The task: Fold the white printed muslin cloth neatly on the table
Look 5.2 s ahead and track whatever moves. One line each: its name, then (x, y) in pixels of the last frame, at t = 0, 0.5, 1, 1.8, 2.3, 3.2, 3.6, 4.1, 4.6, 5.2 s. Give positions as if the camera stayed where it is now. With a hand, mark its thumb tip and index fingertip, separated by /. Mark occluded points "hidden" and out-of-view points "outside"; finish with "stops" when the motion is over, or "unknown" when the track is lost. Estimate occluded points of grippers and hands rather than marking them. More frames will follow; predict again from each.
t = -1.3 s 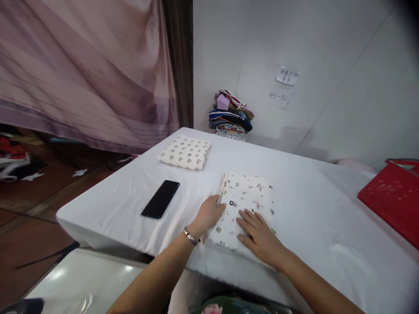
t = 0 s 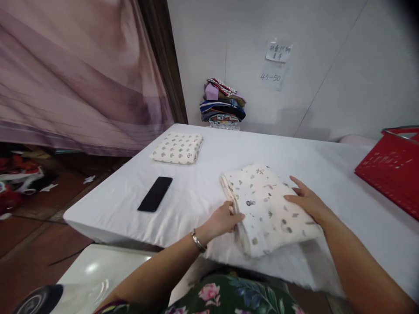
white printed muslin cloth: (267, 208) (268, 214) stops
left hand: (242, 214)/(235, 207) (229, 182)/(228, 182) (232, 177)/(233, 177) (231, 178)/(231, 178) (230, 178)/(233, 177) (231, 177)/(233, 178) (231, 176)/(232, 178) (230, 177)/(231, 174) (229, 177)/(231, 170) (228, 180)/(227, 181)
right hand: (285, 195)/(289, 179) (261, 191)/(258, 192) (238, 185)/(239, 186) (235, 184)/(235, 183) (237, 182)/(237, 184) (237, 180)/(235, 177) (236, 178)/(233, 177) (236, 178)/(234, 179) (237, 181)/(230, 179) (241, 176)/(236, 176)

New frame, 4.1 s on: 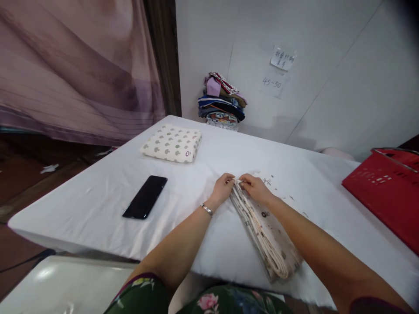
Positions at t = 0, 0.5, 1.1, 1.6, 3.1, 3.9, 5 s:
white printed muslin cloth: (270, 225) (270, 224) (271, 223) (270, 225) (269, 216) (271, 216) (273, 214)
left hand: (234, 181)/(234, 178) (233, 182)/(236, 175) (231, 185)/(229, 185) (230, 183)/(229, 185) (235, 180)/(232, 185) stops
right hand: (242, 184)/(239, 184) (242, 186)/(234, 184) (248, 182)/(240, 181) (241, 185)/(233, 186) (252, 204)/(255, 206) (263, 222)/(259, 222) (257, 224)/(254, 226)

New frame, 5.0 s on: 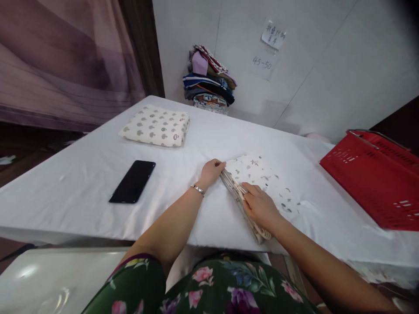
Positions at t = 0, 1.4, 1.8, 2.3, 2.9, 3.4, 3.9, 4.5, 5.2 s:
right hand: (246, 200)/(244, 202) (249, 207)/(250, 208) (252, 206)/(251, 208) (252, 206)/(246, 202) (248, 209)/(247, 206) (248, 207)/(248, 204) (249, 207)/(248, 205) (249, 208)/(247, 205) (246, 211)/(243, 208)

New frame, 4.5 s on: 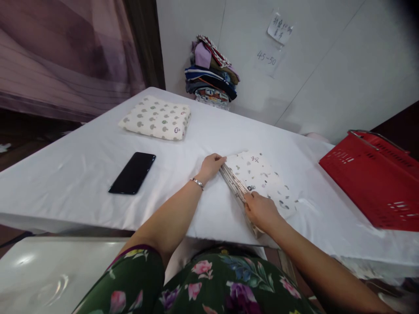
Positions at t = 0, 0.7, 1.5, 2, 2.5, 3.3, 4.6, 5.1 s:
left hand: (225, 158)/(223, 162) (224, 158)/(222, 162) (225, 158)/(222, 162) (225, 158)/(222, 162) (225, 159)/(222, 162) (224, 158)/(220, 161) (232, 157)/(227, 158) (235, 159)/(230, 160)
right hand: (249, 203)/(247, 200) (245, 206)/(243, 203) (272, 233)/(268, 227) (255, 223)/(263, 228) (260, 227)/(262, 231) (264, 211)/(264, 197) (277, 176)/(274, 176) (291, 197)/(288, 194)

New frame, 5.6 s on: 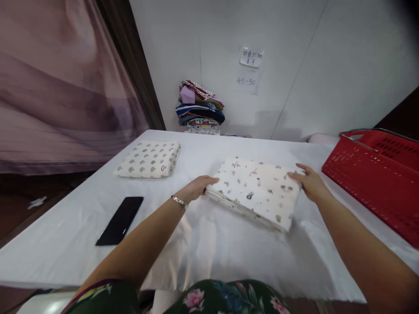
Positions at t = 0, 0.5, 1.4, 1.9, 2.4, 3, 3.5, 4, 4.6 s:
white printed muslin cloth: (255, 191) (249, 185) (250, 182) (249, 184) (245, 184) (244, 184) (247, 184) stops
left hand: (220, 180)/(217, 184) (223, 182)/(215, 181) (228, 195)/(229, 194) (227, 198)/(228, 198) (226, 200)/(227, 200) (229, 205)/(228, 202) (227, 203)/(229, 198) (226, 198)/(228, 194) (276, 208)/(278, 202)
right hand: (288, 173)/(295, 164) (275, 180)/(278, 172) (258, 200)/(253, 200) (256, 206)/(253, 201) (224, 168)/(227, 160) (224, 168)/(227, 162) (263, 178)/(268, 170) (292, 185)/(288, 182) (288, 204)/(285, 197)

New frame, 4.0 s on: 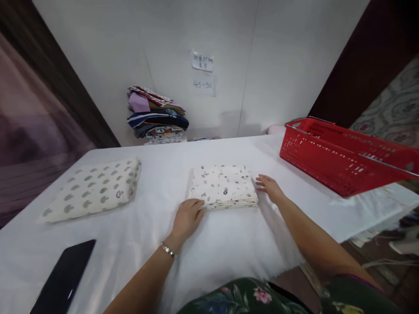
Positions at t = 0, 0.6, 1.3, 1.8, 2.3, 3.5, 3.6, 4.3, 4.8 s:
left hand: (202, 208)/(204, 203) (251, 202)/(252, 196) (249, 200)/(251, 198) (243, 201)/(248, 198) (247, 202)/(248, 199) (250, 204)/(252, 197) (249, 203)/(251, 198) (251, 204)/(253, 200) (248, 209)/(250, 202)
right hand: (260, 176)/(257, 175) (260, 195)/(257, 190) (256, 201)/(254, 192) (257, 204)/(255, 200) (258, 204)/(258, 203) (263, 200)/(258, 198) (262, 201)/(257, 198) (258, 204)/(256, 197) (255, 208)/(248, 199)

